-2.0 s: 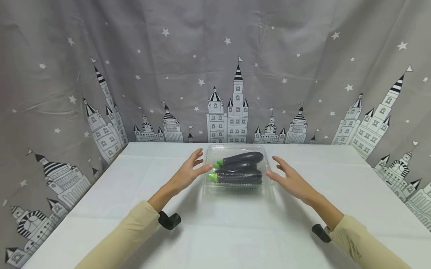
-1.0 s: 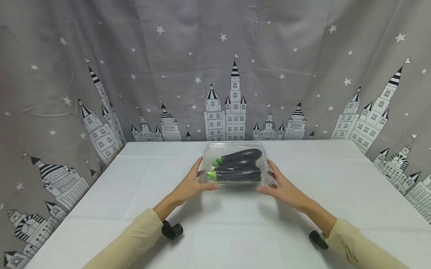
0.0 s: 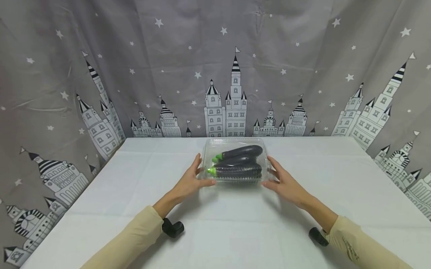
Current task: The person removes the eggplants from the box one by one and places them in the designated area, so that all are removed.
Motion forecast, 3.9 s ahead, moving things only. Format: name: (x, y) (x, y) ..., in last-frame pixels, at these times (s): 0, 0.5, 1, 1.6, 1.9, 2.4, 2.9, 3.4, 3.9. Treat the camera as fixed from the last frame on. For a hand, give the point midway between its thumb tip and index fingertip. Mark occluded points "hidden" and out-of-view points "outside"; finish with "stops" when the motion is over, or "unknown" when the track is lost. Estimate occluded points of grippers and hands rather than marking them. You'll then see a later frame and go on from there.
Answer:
right hand: (257, 168) (258, 168) (259, 167) (258, 165) (259, 165) (259, 164) (262, 162) (265, 162) (261, 169)

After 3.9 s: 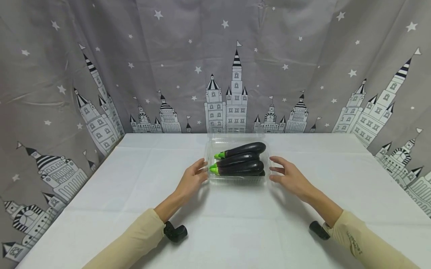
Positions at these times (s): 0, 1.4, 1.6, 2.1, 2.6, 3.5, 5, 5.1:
dark purple eggplant with green stem: (244, 148) (244, 148) (244, 148) (242, 149) (242, 148) (242, 147) (248, 140) (250, 140)
left hand: (198, 166) (205, 159) stops
right hand: (261, 166) (248, 141) (242, 139) (237, 141) (234, 143) (232, 145) (240, 138) (241, 137)

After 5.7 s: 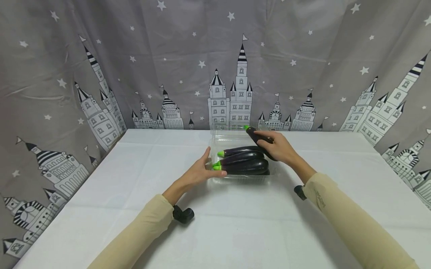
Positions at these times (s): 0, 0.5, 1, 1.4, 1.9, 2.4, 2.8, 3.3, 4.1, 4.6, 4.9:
dark purple eggplant with green stem: (261, 142) (265, 144) (268, 144) (269, 144) (274, 146) (282, 148) (287, 155) (287, 168) stops
right hand: (249, 137) (252, 139) (255, 140) (257, 140) (262, 141) (270, 144) (274, 149) (272, 162) (271, 164) (272, 162) (274, 162)

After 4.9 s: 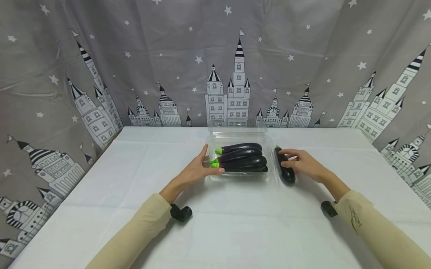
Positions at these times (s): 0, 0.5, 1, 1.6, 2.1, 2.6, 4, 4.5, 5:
right hand: (272, 158) (273, 156) (275, 153) (269, 150) (258, 154) (246, 155) (232, 164) stops

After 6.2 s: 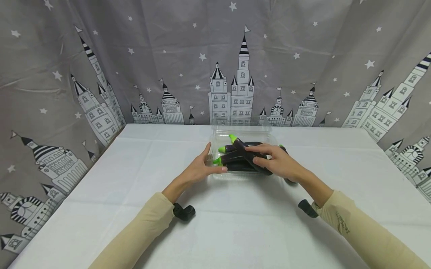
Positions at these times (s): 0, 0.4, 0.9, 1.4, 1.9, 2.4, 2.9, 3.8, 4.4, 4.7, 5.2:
dark purple eggplant with green stem: (251, 157) (256, 154) (260, 154) (263, 154) (266, 154) (274, 152) (282, 155) (304, 156) (300, 161) stops
right hand: (241, 154) (245, 150) (247, 151) (249, 152) (253, 151) (261, 149) (271, 149) (291, 150) (287, 156) (286, 159) (285, 160)

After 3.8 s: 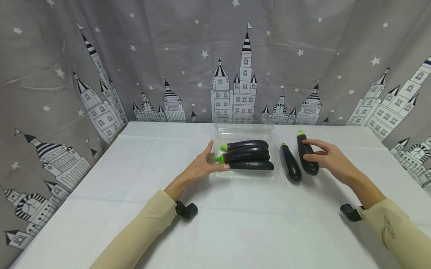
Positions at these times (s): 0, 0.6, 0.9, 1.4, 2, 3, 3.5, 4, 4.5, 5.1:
dark purple eggplant with green stem: (307, 155) (304, 160) (303, 162) stops
right hand: (294, 148) (290, 155) (289, 158) (288, 158) (292, 158) (294, 155) (293, 152) (286, 150) (274, 150) (263, 150)

